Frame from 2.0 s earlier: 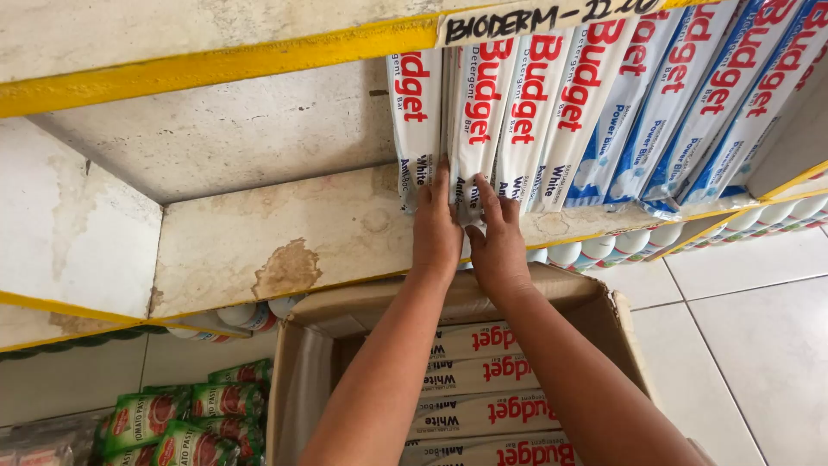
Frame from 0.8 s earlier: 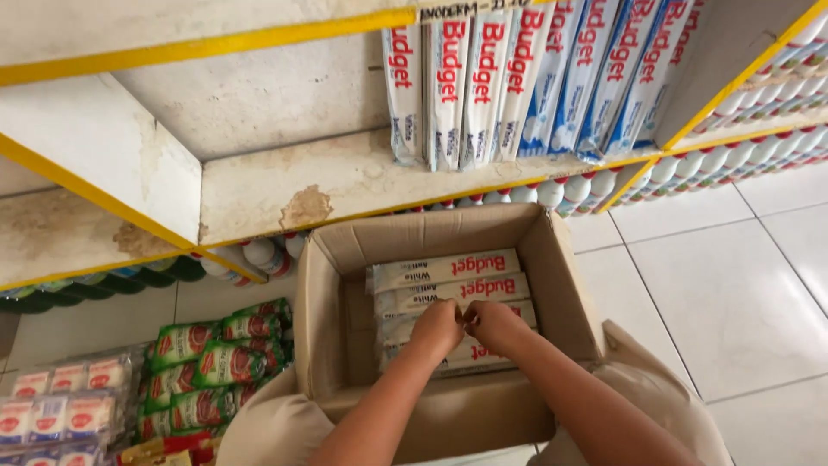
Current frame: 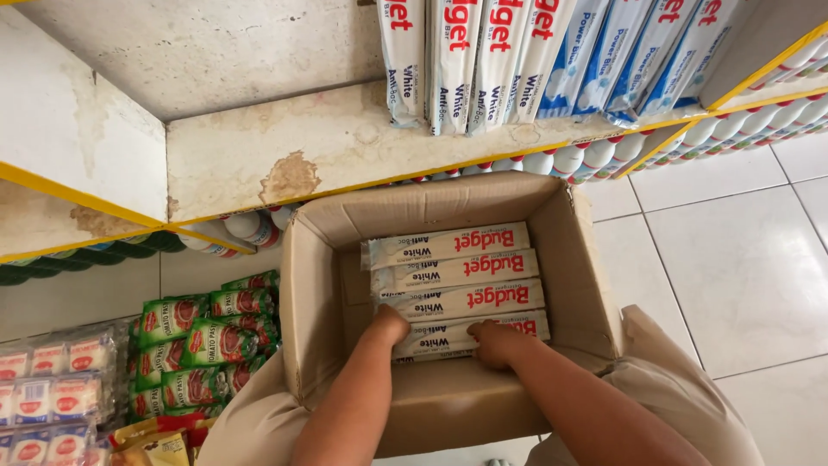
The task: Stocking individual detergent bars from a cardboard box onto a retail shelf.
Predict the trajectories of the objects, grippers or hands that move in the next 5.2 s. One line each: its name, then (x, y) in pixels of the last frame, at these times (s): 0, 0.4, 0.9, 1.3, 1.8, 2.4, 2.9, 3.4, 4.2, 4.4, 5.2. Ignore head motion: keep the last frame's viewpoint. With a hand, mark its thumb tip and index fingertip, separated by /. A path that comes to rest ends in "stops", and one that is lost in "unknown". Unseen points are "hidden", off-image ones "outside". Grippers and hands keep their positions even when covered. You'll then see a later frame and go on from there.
white Budget detergent bar: (463, 335) (458, 338) (453, 335) (451, 314) (453, 290) (474, 282) (447, 280) (455, 230) (412, 60) (408, 50) (406, 42)
left hand: (404, 325)/(392, 314) (425, 333)/(416, 330) (407, 312)/(406, 311) (398, 298)/(406, 298) (418, 286)/(411, 271) (442, 311)/(433, 309) (402, 278)/(418, 287) (407, 299)/(420, 286) (400, 137)/(397, 107) (396, 115)/(392, 88) (435, 96)/(392, 51)
right hand: (477, 356)/(471, 333) (471, 356)/(465, 324) (466, 344)/(463, 319) (464, 348)/(461, 289) (467, 325)/(469, 276) (470, 311)/(434, 272) (467, 287)/(493, 259) (427, 327)/(440, 266) (434, 139)/(442, 86) (429, 133)/(434, 73) (533, 33)/outside

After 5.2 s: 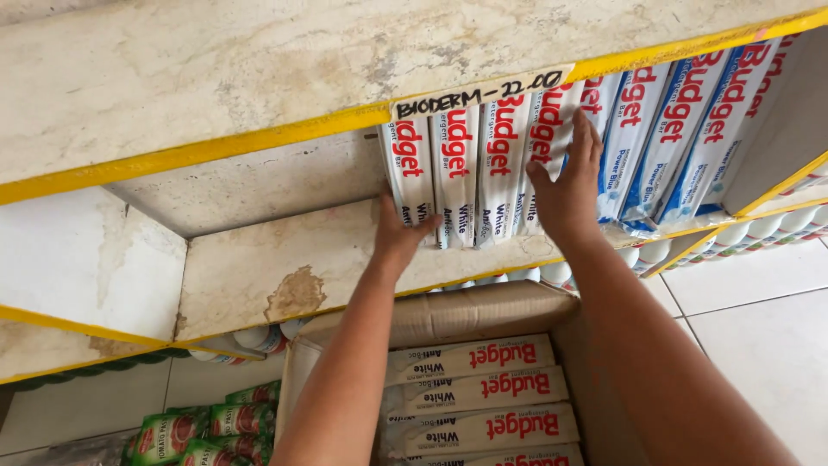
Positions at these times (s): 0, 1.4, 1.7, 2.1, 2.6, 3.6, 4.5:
white Budget detergent bar: (479, 428) (479, 428) (479, 428) (479, 428) (479, 428) (478, 413) (484, 405)
left hand: (442, 219)/(401, 177) (495, 209)/(515, 146) (504, 239)/(511, 204) (460, 407)/(462, 399) outside/(462, 452) (413, 395)/(409, 405) (416, 460)/(423, 443)
right hand: (534, 164)/(580, 108) (534, 233)/(550, 221) (533, 245)/(555, 218) (478, 385)/(480, 374) (505, 441)/(508, 425) (542, 395)/(551, 387) (546, 336)/(559, 324)

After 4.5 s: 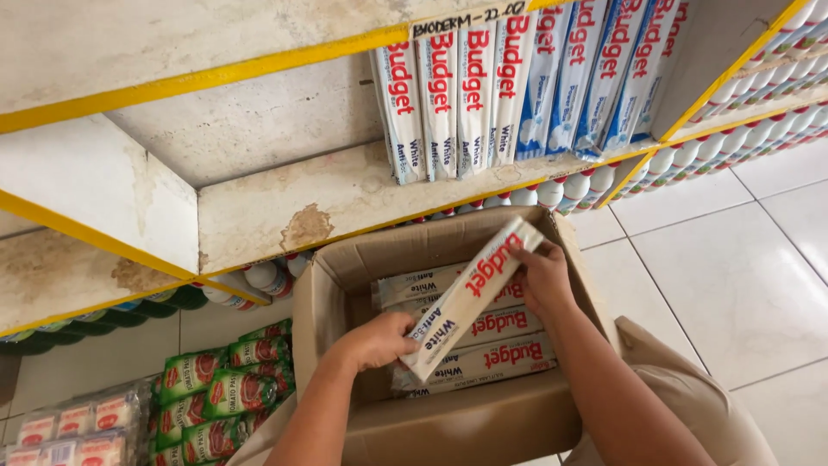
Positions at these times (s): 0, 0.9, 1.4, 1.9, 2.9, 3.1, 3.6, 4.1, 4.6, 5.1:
white Budget detergent bar: (471, 298) (425, 150) (412, 125) (403, 113) stops
left hand: (419, 348)/(423, 340) (424, 245)/(421, 218) (414, 197)/(409, 179) (403, 183)/(398, 165) (417, 190)/(405, 159) (435, 231)/(435, 223) (451, 405)/(447, 390) (400, 351)/(397, 343) (429, 350)/(415, 350) (444, 353)/(437, 348)
right hand: (516, 244)/(526, 238) (441, 255)/(453, 204) (437, 202)/(442, 163) (430, 191)/(433, 158) (439, 207)/(434, 161) (462, 241)/(458, 206) (504, 389)/(499, 368) (482, 374)/(477, 357) (485, 375)/(483, 371) (474, 375)/(480, 372)

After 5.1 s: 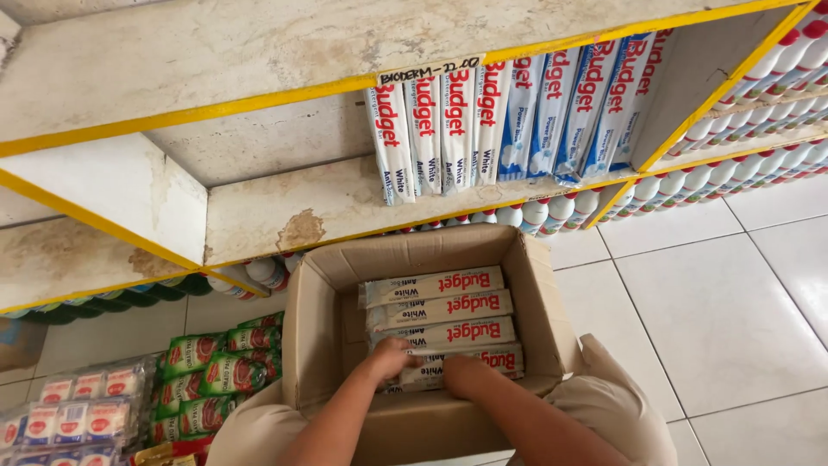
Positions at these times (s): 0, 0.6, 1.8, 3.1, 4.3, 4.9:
white Budget detergent bar: (446, 365) (405, 381) (356, 223) (348, 152) (359, 154) (361, 145)
left hand: (423, 364)/(418, 358) (376, 383)/(376, 387) (357, 295)/(361, 268) (349, 195)/(348, 174) (356, 186)/(356, 171) (372, 210)/(368, 199)
right hand: (450, 386)/(458, 384) (420, 386)/(434, 389) (372, 294)/(381, 239) (363, 223)/(358, 183) (369, 221)/(372, 187) (388, 224)/(387, 199)

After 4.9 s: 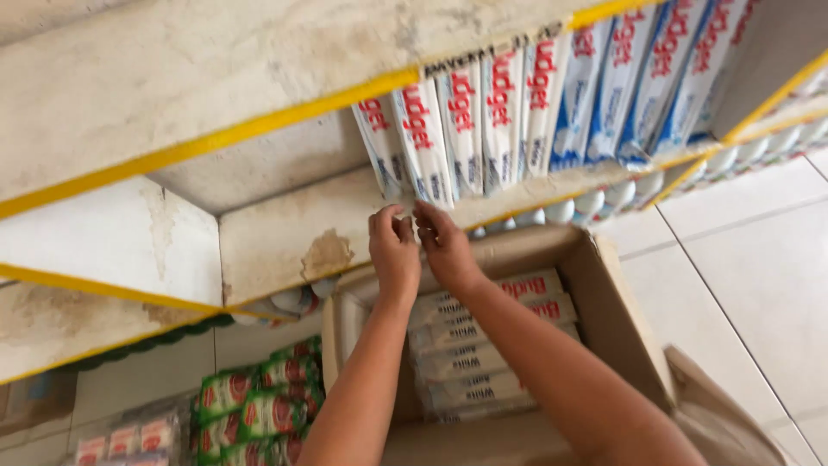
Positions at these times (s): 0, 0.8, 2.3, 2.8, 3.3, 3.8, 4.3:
white Budget detergent bar: (476, 359) (502, 351) (503, 310) (513, 337) (497, 360) (482, 375) (447, 337)
left hand: (403, 215)/(396, 203) (445, 335)/(431, 328) (426, 329)/(417, 324) (496, 362)/(475, 340) (488, 411)/(474, 387) (470, 408)/(475, 399) (455, 430)/(442, 379)
right hand: (423, 230)/(420, 200) (511, 401)/(509, 384) (493, 349)/(504, 349) (523, 327)/(513, 327) (507, 353)/(501, 351) (490, 372)/(483, 360) (469, 443)/(462, 378)

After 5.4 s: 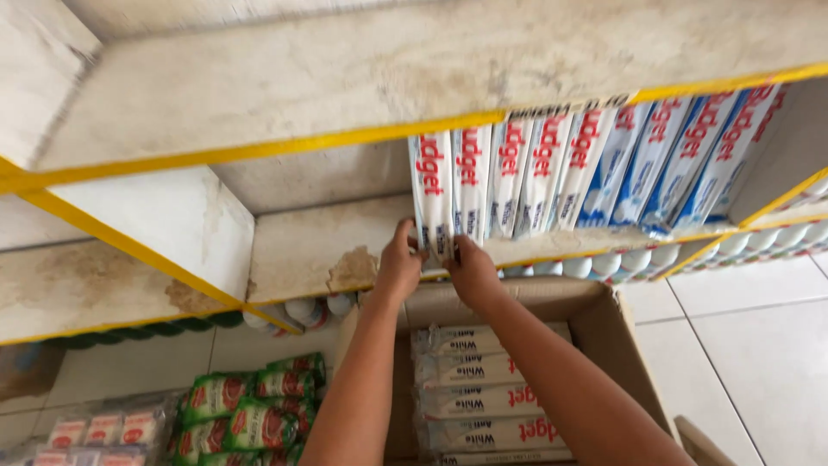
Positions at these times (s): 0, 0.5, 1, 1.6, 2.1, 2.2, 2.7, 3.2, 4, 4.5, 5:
white Budget detergent bar: (433, 197) (431, 186) (424, 182) (425, 181) (427, 180) stops
left hand: (424, 252)/(416, 221) (415, 237)/(415, 210) (415, 229)/(407, 196) (423, 233)/(411, 200) (419, 237)/(410, 196) (422, 236)/(411, 197) (488, 326)/(490, 305) (489, 461)/(492, 454) (489, 449)/(500, 440) (480, 463)/(486, 438) outside/(501, 442)
right hand: (446, 265)/(453, 247) (447, 252)/(454, 225) (431, 264)/(432, 222) (432, 261)/(432, 226) (430, 264)/(434, 226) (431, 262)/(435, 224) (490, 338)/(494, 312) (545, 438)/(537, 418) (526, 413)/(526, 390) (538, 396)/(539, 372) (546, 393)/(540, 366)

